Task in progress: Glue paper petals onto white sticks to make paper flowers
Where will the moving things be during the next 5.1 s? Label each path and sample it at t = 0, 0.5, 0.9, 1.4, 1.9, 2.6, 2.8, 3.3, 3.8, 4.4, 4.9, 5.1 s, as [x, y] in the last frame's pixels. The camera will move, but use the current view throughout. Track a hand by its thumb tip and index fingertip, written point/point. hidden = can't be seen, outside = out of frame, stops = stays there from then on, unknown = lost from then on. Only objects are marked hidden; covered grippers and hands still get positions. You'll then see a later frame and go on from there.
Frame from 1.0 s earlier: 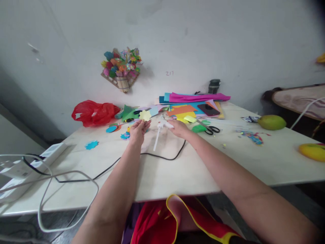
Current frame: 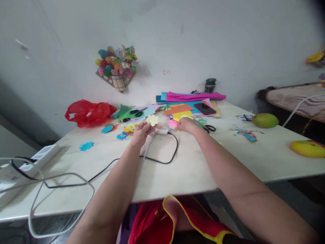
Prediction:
pale yellow paper flower: [152, 120] [154, 121] [155, 122] [158, 123] [160, 124] [160, 126] stops
small yellow paper circle: hidden hidden hidden [171, 118] [166, 118] [161, 124] stops
left hand: [152, 124]/[149, 124] [153, 125]/[150, 125] [154, 125]/[151, 125] [156, 127]/[153, 126] [157, 128]/[154, 127] [158, 128]/[157, 129] stops
right hand: [175, 129]/[180, 127] [178, 132]/[180, 130] [178, 125]/[178, 125] [170, 120]/[172, 120] [167, 118]/[167, 119] [163, 123]/[162, 123] [162, 124]/[161, 124] [161, 125]/[161, 125] [165, 117]/[165, 119] [159, 124]/[166, 127] [160, 122]/[165, 126] [160, 125]/[167, 128]

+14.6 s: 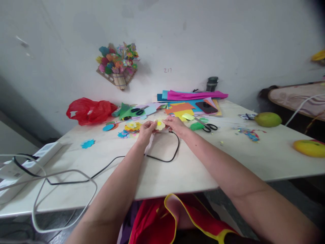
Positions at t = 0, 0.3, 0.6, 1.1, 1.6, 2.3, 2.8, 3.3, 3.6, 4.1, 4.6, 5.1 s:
right hand: [161, 121]/[164, 124] [161, 123]/[163, 126] [160, 123]/[162, 126] [160, 121]/[163, 125] [158, 126]/[166, 128] [158, 127]/[165, 129] [159, 123]/[165, 128] [161, 121]/[164, 126] [160, 122]/[163, 125] [163, 122]/[163, 125] [169, 117]/[168, 122] [169, 117]/[170, 120]

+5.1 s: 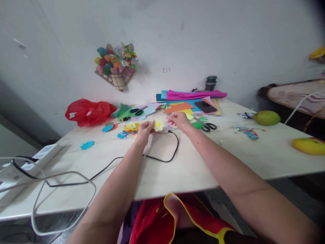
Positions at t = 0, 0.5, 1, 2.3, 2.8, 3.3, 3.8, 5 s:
right hand: [168, 117]/[169, 120] [162, 121]/[165, 124] [159, 125]/[162, 127] [161, 122]/[163, 125] [160, 123]/[163, 125] [160, 123]/[162, 127] [159, 126]/[163, 128] [159, 128]/[163, 129]

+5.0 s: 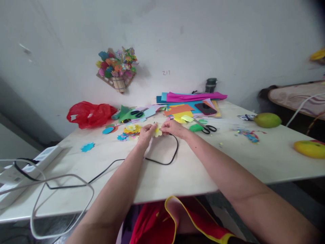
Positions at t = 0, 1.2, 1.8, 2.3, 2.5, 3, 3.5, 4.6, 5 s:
pale yellow paper flower: [157, 130] [157, 130] [157, 125] [158, 125] [159, 127] [161, 126] [132, 123] [132, 126] [131, 128]
small yellow paper circle: [157, 129] [157, 128] [157, 125] [157, 125] [158, 125] [144, 123] [132, 122] hidden hidden
right hand: [159, 130]/[162, 132] [160, 129]/[163, 131] [161, 126]/[164, 128] [161, 124]/[163, 127] [159, 124]/[162, 127] [160, 124]/[164, 126] [170, 116]/[171, 121] [183, 113]/[182, 115] [191, 118]/[189, 115]

